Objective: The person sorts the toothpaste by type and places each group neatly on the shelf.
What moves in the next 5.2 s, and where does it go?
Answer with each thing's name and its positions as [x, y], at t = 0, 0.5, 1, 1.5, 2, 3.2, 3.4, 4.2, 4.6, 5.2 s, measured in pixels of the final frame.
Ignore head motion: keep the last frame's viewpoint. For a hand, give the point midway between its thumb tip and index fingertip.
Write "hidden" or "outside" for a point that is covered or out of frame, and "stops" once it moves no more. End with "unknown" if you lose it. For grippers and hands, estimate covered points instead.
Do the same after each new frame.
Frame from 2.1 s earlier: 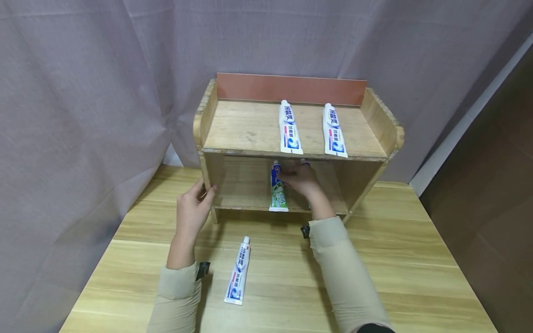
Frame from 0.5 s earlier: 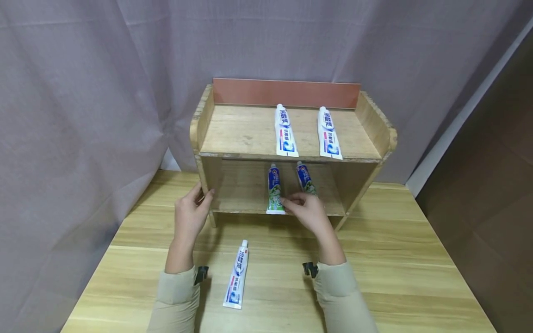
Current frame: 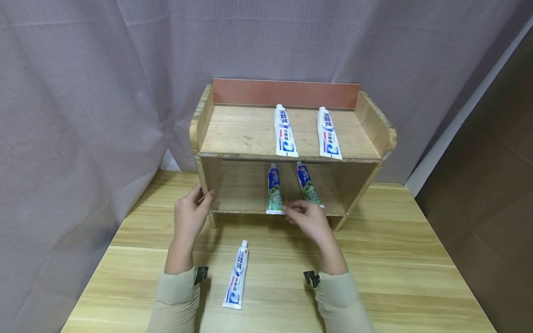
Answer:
white toothpaste tube with blue lettering: [237, 276] [237, 276] [237, 276] [237, 276] [237, 276] [237, 277] [236, 277] [240, 278] [242, 279] [246, 267]
right hand: [293, 208] [287, 221] [265, 241] [254, 250] [255, 254] [251, 268] [250, 268] [252, 271] [251, 271] [254, 260]

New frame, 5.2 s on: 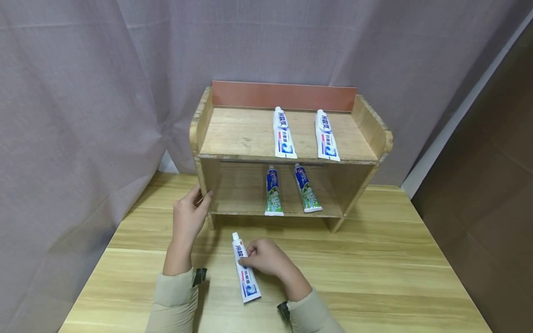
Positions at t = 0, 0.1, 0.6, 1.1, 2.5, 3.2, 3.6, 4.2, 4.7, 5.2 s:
white toothpaste tube with blue lettering: [245, 268] [247, 265] [249, 260] [250, 256] [253, 245] [253, 237] [253, 233] [253, 227] [252, 218] [250, 208]
right hand: [252, 261] [254, 259] [256, 253] [258, 248] [262, 237] [262, 230] [262, 227] [263, 221] [263, 212] [260, 202]

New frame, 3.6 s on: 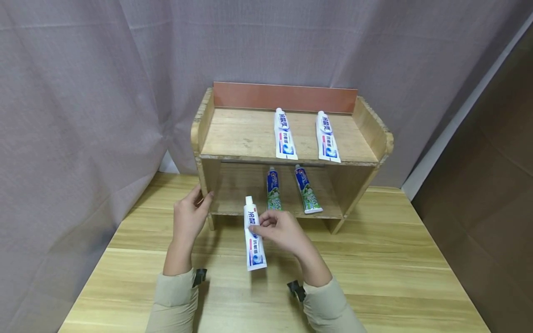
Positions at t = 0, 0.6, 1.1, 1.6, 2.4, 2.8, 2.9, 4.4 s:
white toothpaste tube with blue lettering: [253, 234] [253, 228] [253, 219] [250, 209] [249, 181] [248, 165] [247, 162] [246, 132]
right hand: [263, 227] [263, 222] [263, 212] [261, 203] [259, 176] [258, 160] [257, 157] [259, 129]

